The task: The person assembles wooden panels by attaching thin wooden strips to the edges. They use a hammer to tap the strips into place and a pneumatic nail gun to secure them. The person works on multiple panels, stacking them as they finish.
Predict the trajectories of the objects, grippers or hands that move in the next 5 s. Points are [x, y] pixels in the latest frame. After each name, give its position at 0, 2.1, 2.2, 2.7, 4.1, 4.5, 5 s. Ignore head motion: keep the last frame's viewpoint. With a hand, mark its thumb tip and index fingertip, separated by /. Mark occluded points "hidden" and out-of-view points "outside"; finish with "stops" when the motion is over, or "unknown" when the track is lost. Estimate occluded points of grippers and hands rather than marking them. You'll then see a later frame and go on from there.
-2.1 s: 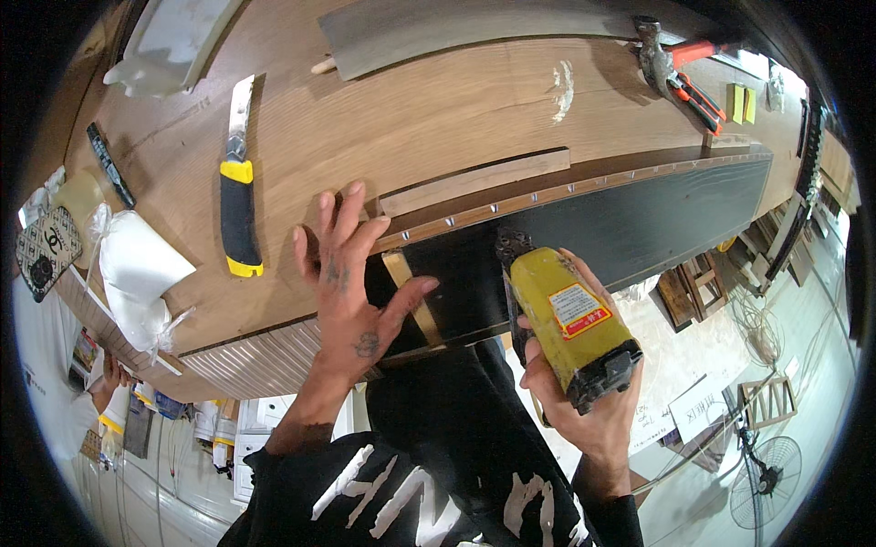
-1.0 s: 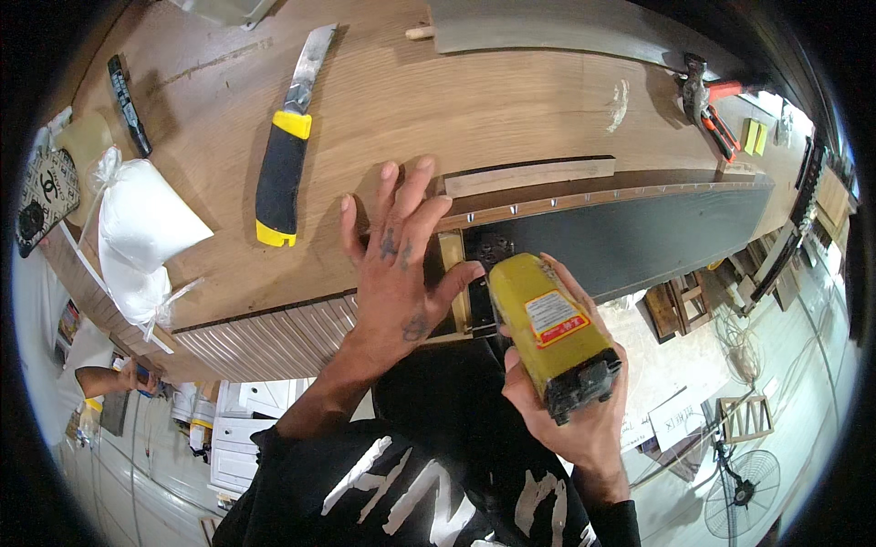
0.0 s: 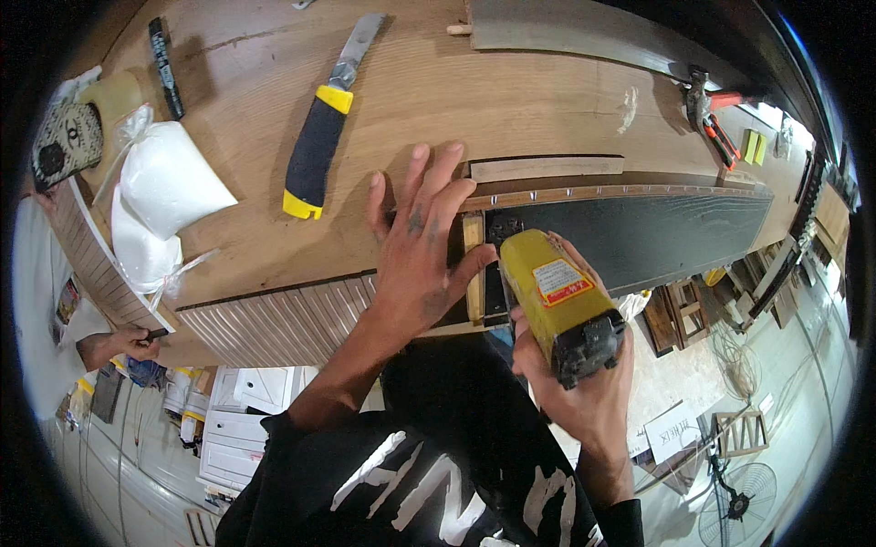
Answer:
yellow pneumatic nail gun: [554, 301] [806, 281] [782, 268] [772, 264] [763, 273] stops
left hand: [499, 254]/[467, 186] [734, 241]/[724, 250] [734, 237]/[722, 246] [736, 235]/[729, 244] stops
right hand: [515, 351]/[557, 249] [802, 293]/[808, 265] [778, 279]/[771, 256] [769, 273]/[761, 248] [759, 283]/[753, 253] stops

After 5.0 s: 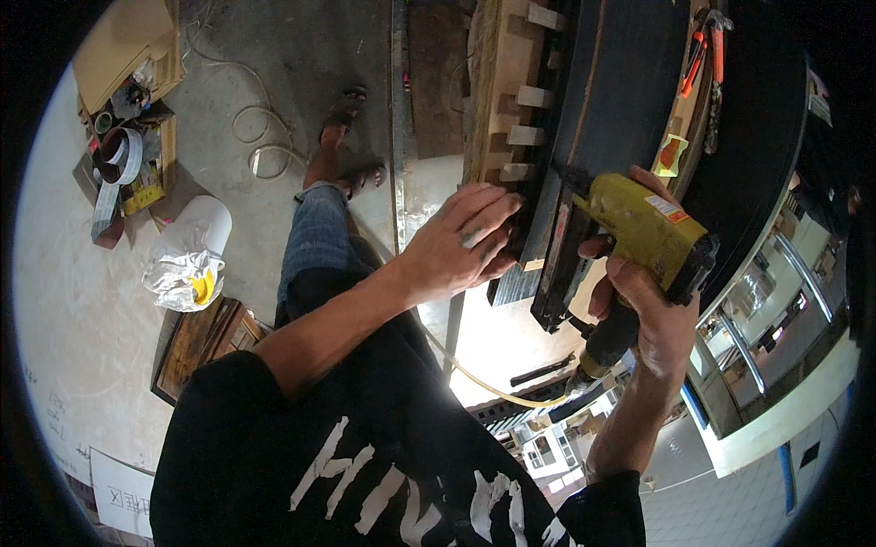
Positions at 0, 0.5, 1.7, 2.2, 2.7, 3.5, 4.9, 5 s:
yellow pneumatic nail gun: [632, 246] [635, 242] [667, 182] [685, 147] [695, 116] [710, 53] [790, 76] [747, 10]
left hand: [499, 263]/[509, 225] [501, 269]/[516, 224] [551, 201]/[485, 78] [549, 203]/[487, 82] [548, 202]/[490, 85] [546, 209]/[498, 86] outside outside
right hand: [610, 261]/[632, 181] [613, 258]/[637, 182] [654, 182]/[667, 123] [670, 152]/[676, 94] [687, 115]/[683, 67] [707, 36]/[692, 15] [786, 78]/[757, 25] [734, 1]/outside

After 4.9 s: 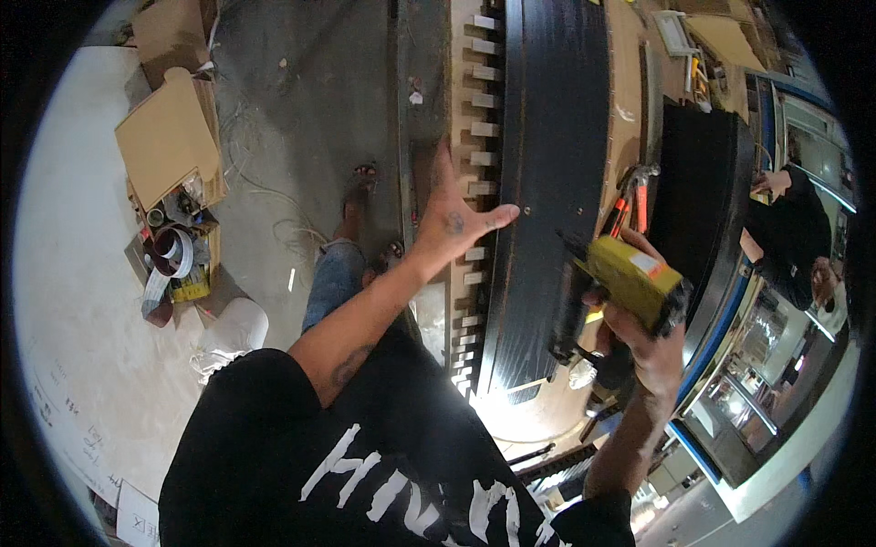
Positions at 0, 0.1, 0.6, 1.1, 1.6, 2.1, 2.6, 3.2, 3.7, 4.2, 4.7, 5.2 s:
yellow pneumatic nail gun: [627, 290] [601, 247] [578, 215] [579, 186] [578, 183] [582, 145] [591, 112] [595, 77] [591, 45] [591, 23] [592, 9] outside
left hand: [518, 216]/[440, 140] [520, 221]/[445, 145] [519, 231]/[447, 144] [521, 228]/[447, 147] [522, 228]/[448, 156] [520, 234]/[445, 153] [520, 239]/[447, 157] [519, 241]/[449, 155] [516, 236]/[447, 150] [520, 243]/[451, 159] [521, 239]/[452, 176] [518, 249]/[451, 170]
right hand: [604, 310]/[622, 238] [574, 264]/[593, 198] [555, 226]/[571, 180] [553, 192]/[575, 149] [554, 191]/[574, 152] [560, 151]/[576, 115] [564, 112]/[580, 87] [572, 73]/[584, 54] [574, 39]/[578, 28] [573, 10]/[574, 8] outside outside

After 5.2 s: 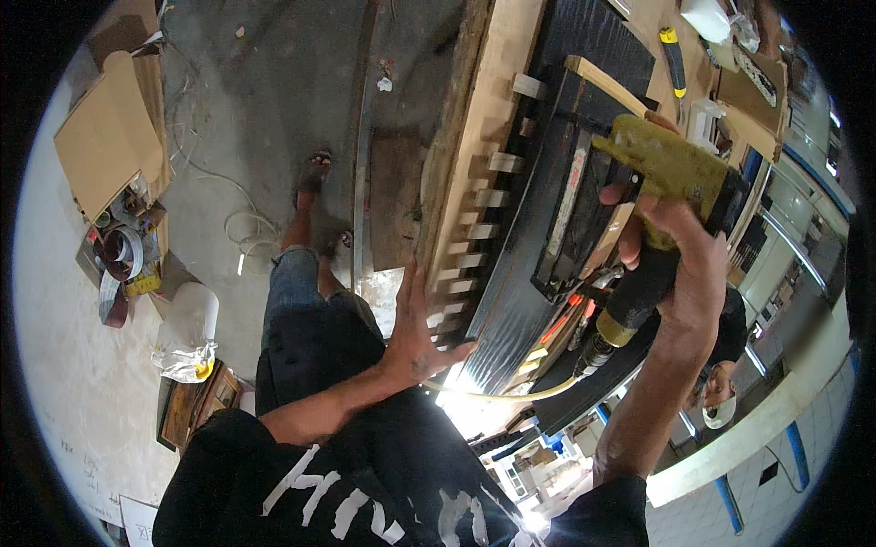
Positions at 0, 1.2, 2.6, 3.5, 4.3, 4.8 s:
yellow pneumatic nail gun: [653, 194] [525, 426] [497, 437] [511, 425] [550, 395] [513, 425]
left hand: [471, 349]/[419, 267] [463, 345]/[408, 259] [466, 345]/[407, 256] [486, 211]/[410, 119] [511, 251]/[432, 134] [505, 251]/[423, 141]
right hand: [650, 195]/[644, 133] [497, 446]/[526, 385] [476, 451]/[507, 408] [479, 442]/[523, 396] [507, 417]/[561, 360] [487, 439]/[517, 393]

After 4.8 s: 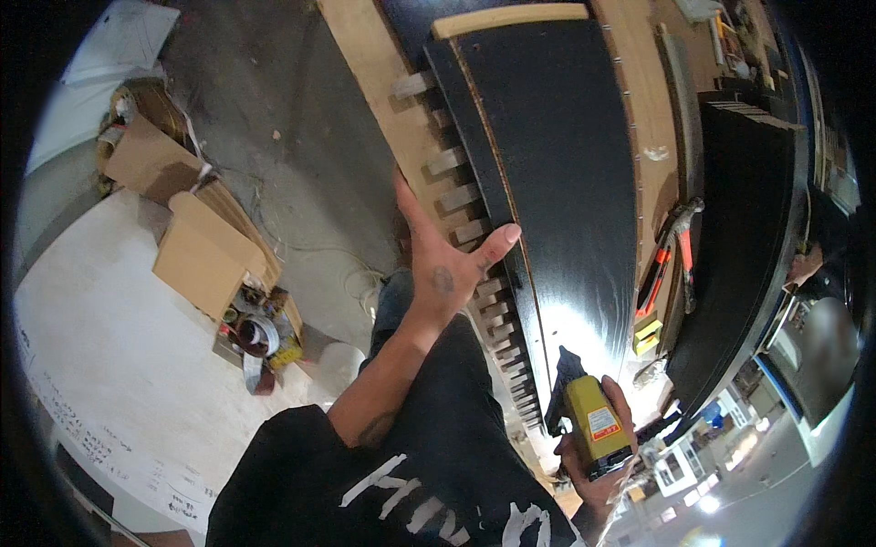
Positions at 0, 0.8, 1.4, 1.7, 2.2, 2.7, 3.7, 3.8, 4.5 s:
yellow pneumatic nail gun: [591, 421] [577, 467] [579, 433] stops
claw hammer with orange handle: [684, 253] [684, 253] [684, 253] [684, 253] [674, 241] [600, 413] [463, 429] [469, 430] [575, 429]
long grey wooden strip: [688, 171] [688, 171] [688, 171] [688, 171] [688, 171] [688, 171] [605, 308] [603, 303] [601, 289]
left hand: [517, 235]/[404, 170] [446, 66]/outside [484, 427]/[478, 414] [536, 364]/[566, 349] [565, 279]/[603, 249] [568, 280]/[610, 244] [575, 191]/[627, 194] [566, 196]/[617, 196] [561, 224]/[610, 217]
right hand: [567, 439]/[603, 382] [564, 457]/[587, 454] [633, 382]/[648, 374] [676, 259]/[691, 240] [666, 266]/[674, 252] [568, 402]/[556, 408] [438, 412]/[422, 408] [444, 415]/[428, 411] [552, 420]/[545, 424]

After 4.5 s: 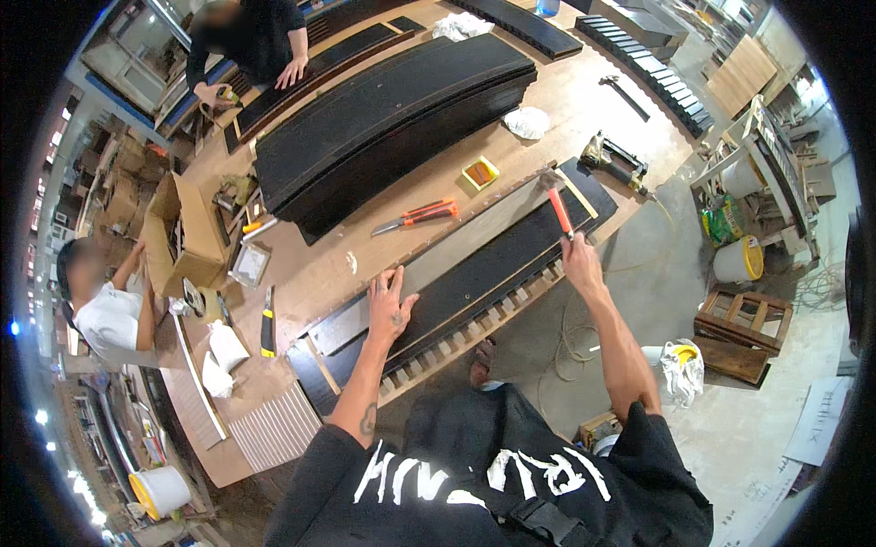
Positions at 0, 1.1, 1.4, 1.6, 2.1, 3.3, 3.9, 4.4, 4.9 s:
claw hammer with orange handle: [563, 216] [424, 309] [392, 329] [449, 339] [552, 348] [639, 338] [598, 251] [572, 331] [599, 376]
long grey wooden strip: [441, 257] [403, 281] [406, 279] [426, 296] [449, 317] [465, 304] [468, 298] [418, 256] [384, 205]
left hand: [414, 298]/[398, 269] [353, 344]/[328, 321] [354, 349]/[329, 325] [360, 376]/[337, 353] [367, 394]/[345, 370] [375, 387]/[352, 363] [394, 381]/[370, 347] [344, 328]/[340, 296] [314, 276]/[314, 263]
right hand: [569, 233]/[576, 236] [401, 342]/[415, 343] [406, 358]/[422, 359] [445, 374]/[460, 381] [528, 379]/[530, 387] [585, 351]/[579, 359] [582, 278]/[580, 293] [551, 359]/[547, 373] [573, 396]/[560, 406]

